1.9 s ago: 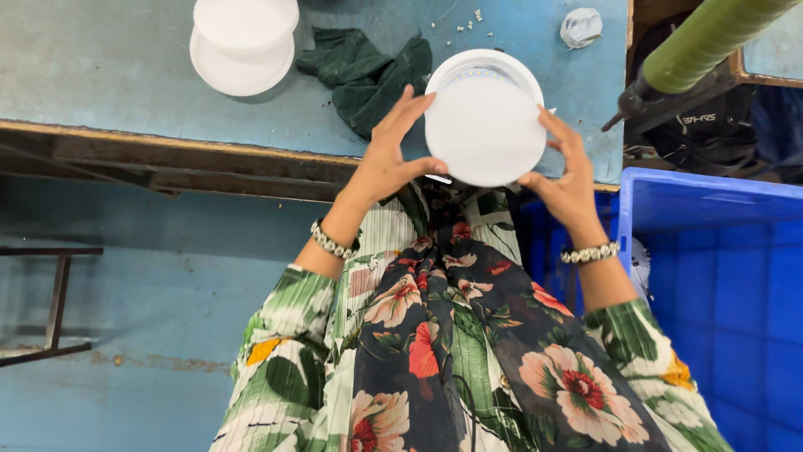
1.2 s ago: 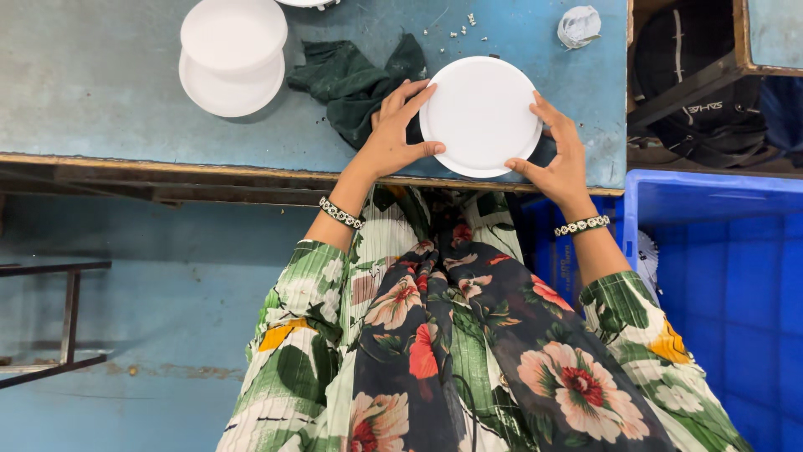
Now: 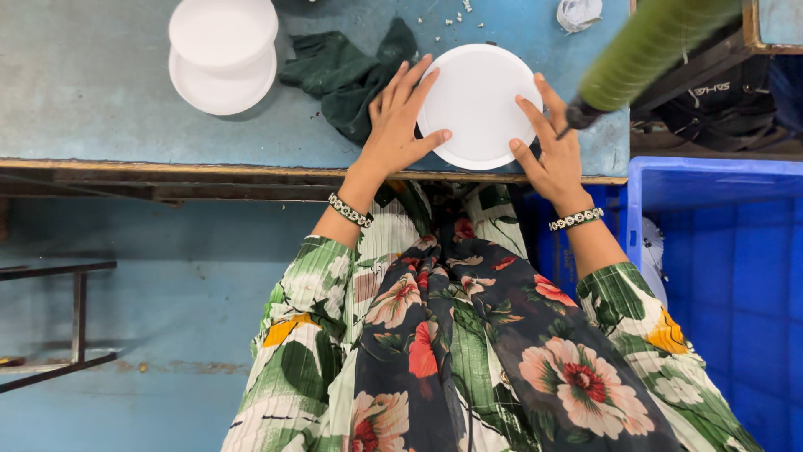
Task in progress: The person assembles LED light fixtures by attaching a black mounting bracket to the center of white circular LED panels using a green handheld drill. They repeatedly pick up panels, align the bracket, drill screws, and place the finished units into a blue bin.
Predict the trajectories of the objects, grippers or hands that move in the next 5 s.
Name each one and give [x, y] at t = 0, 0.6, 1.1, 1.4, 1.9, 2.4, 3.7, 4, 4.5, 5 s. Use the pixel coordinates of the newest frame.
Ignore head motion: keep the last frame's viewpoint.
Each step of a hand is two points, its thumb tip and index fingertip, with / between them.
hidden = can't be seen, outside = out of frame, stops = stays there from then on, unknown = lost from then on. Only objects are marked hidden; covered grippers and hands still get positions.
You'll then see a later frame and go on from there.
white round diffuser cover: [479, 105] [495, 79] [499, 86] [498, 82] [490, 121] [480, 147] [518, 149] hidden hidden hidden
white LED housing with black clips: [479, 107] [500, 56] [525, 52] [506, 85] [504, 144] [508, 175] [501, 234] hidden hidden [534, 173]
left hand: [448, 137]/[434, 73] [470, 97]/[454, 47] [467, 96]/[436, 48] [468, 87]/[442, 47] [453, 122]/[439, 85] [438, 139]/[426, 109] [501, 142]/[516, 103] [497, 164]/[507, 118] [487, 194]/[492, 150] [477, 206]/[497, 149]
right hand: [508, 141]/[518, 101] [515, 103]/[526, 73] [529, 93]/[561, 63] [539, 84]/[556, 66] [520, 128]/[542, 96] [509, 150]/[518, 122] [505, 155]/[535, 119] [499, 155]/[526, 133] [501, 161]/[512, 155] [500, 173]/[514, 169]

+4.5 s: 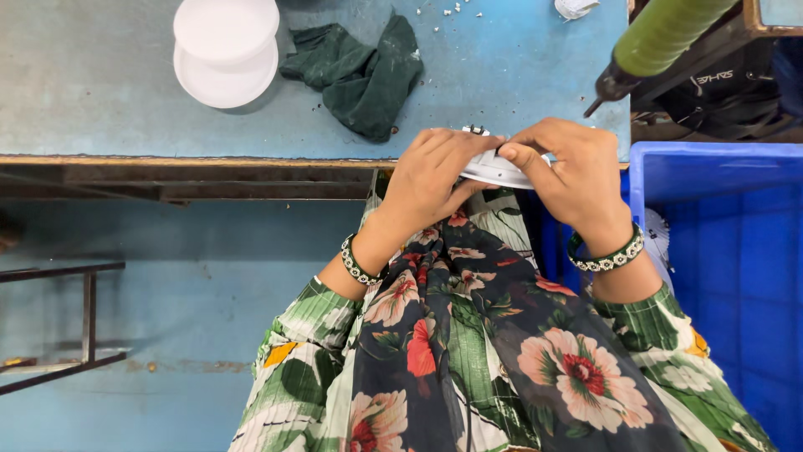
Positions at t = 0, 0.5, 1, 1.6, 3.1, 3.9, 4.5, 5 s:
white LED housing with black clips: [497, 166] [488, 170] [488, 180] [492, 174] [490, 170] [494, 166] stops
left hand: [489, 183]/[493, 138] [479, 195]/[497, 137] [468, 208]/[498, 132] [471, 203]/[502, 128] [485, 182]/[500, 110] [493, 169]/[506, 100] [487, 172]/[506, 97] [485, 173]/[503, 98]
right hand: [502, 149]/[513, 144] [502, 161]/[516, 158] [504, 150]/[514, 156] [495, 14]/[498, 8] [508, 187]/[499, 175] [513, 175]/[507, 166] [508, 167]/[532, 154] [506, 168]/[531, 153]

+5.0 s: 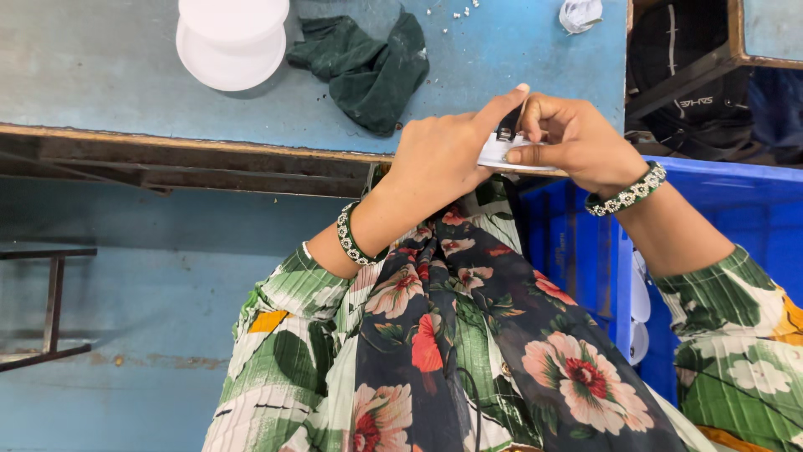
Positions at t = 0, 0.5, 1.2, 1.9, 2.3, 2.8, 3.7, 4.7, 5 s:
white round diffuser cover: hidden hidden hidden hidden hidden hidden [489, 86] [479, 118] [483, 116]
white LED housing with black clips: [506, 151] [517, 152] [516, 152] [511, 151] [513, 144] [510, 132] [491, 83] [474, 101] [478, 103]
green electric screwdriver: outside outside [685, 7] [697, 80] [691, 87] [682, 55] hidden [496, 40] [496, 40]
left hand: [492, 161]/[520, 85] [494, 169]/[529, 85] [491, 173]/[524, 88] [507, 170]/[525, 86] [506, 168]/[521, 77] [502, 151]/[510, 64] [433, 105]/[416, 69] [463, 115]/[471, 64] [466, 115]/[477, 65]
right hand: [513, 158]/[538, 144] [552, 19]/outside outside [624, 79]/[645, 60] [608, 80]/[638, 60] [595, 45]/[625, 34] [551, 85]/[545, 61] [489, 134]/[480, 65] [494, 98]/[503, 40]

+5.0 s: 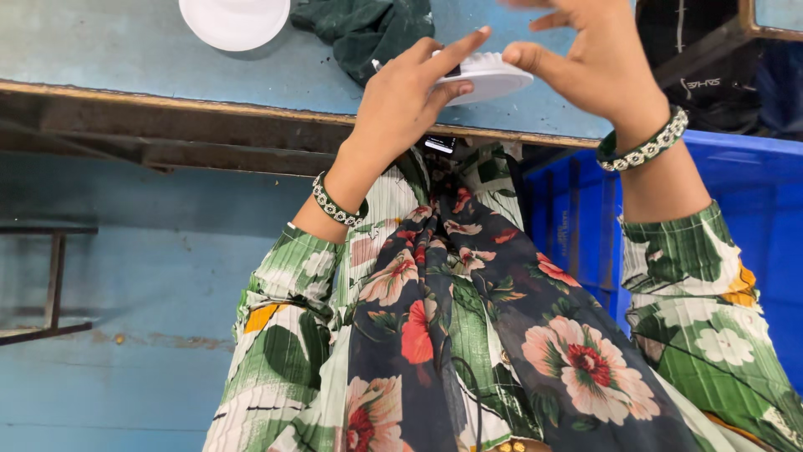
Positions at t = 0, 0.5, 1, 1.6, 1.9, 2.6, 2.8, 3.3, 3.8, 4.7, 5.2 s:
white LED housing with black clips: [482, 72] [480, 72] [494, 107] [487, 122] [481, 129] [483, 140] [483, 136] [495, 132] [490, 134] [479, 137] [486, 138]
left hand: [469, 86]/[483, 29] [485, 99]/[485, 35] [489, 130]/[486, 55] [477, 138]/[490, 69] [469, 150]/[488, 63] [471, 156]/[488, 71] [471, 162]/[487, 71] [479, 157]/[494, 67] [470, 169]/[488, 69] [470, 163]/[488, 66] [474, 157]/[492, 60]
right hand: [500, 65]/[511, 1] [486, 88]/[504, 51] [502, 47]/[510, 73] [500, 78]/[503, 90] [498, 83]/[499, 96] [501, 86]/[500, 96] outside/[609, 18] outside outside [503, 155]/[502, 148] [497, 150]/[490, 138]

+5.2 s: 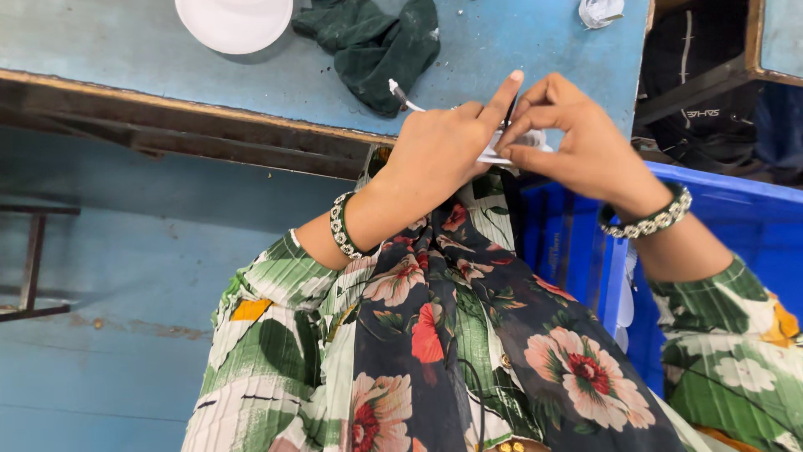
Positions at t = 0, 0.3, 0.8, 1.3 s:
white LED housing with black clips: [502, 146] [502, 131] [504, 123] [510, 121]
left hand: [487, 164]/[516, 71] [498, 143]/[523, 48] [504, 134]/[524, 42] [500, 139]/[525, 42]
right hand: [512, 158]/[507, 146] [518, 139]/[512, 125] [524, 130]/[515, 120] [518, 131]/[511, 118]

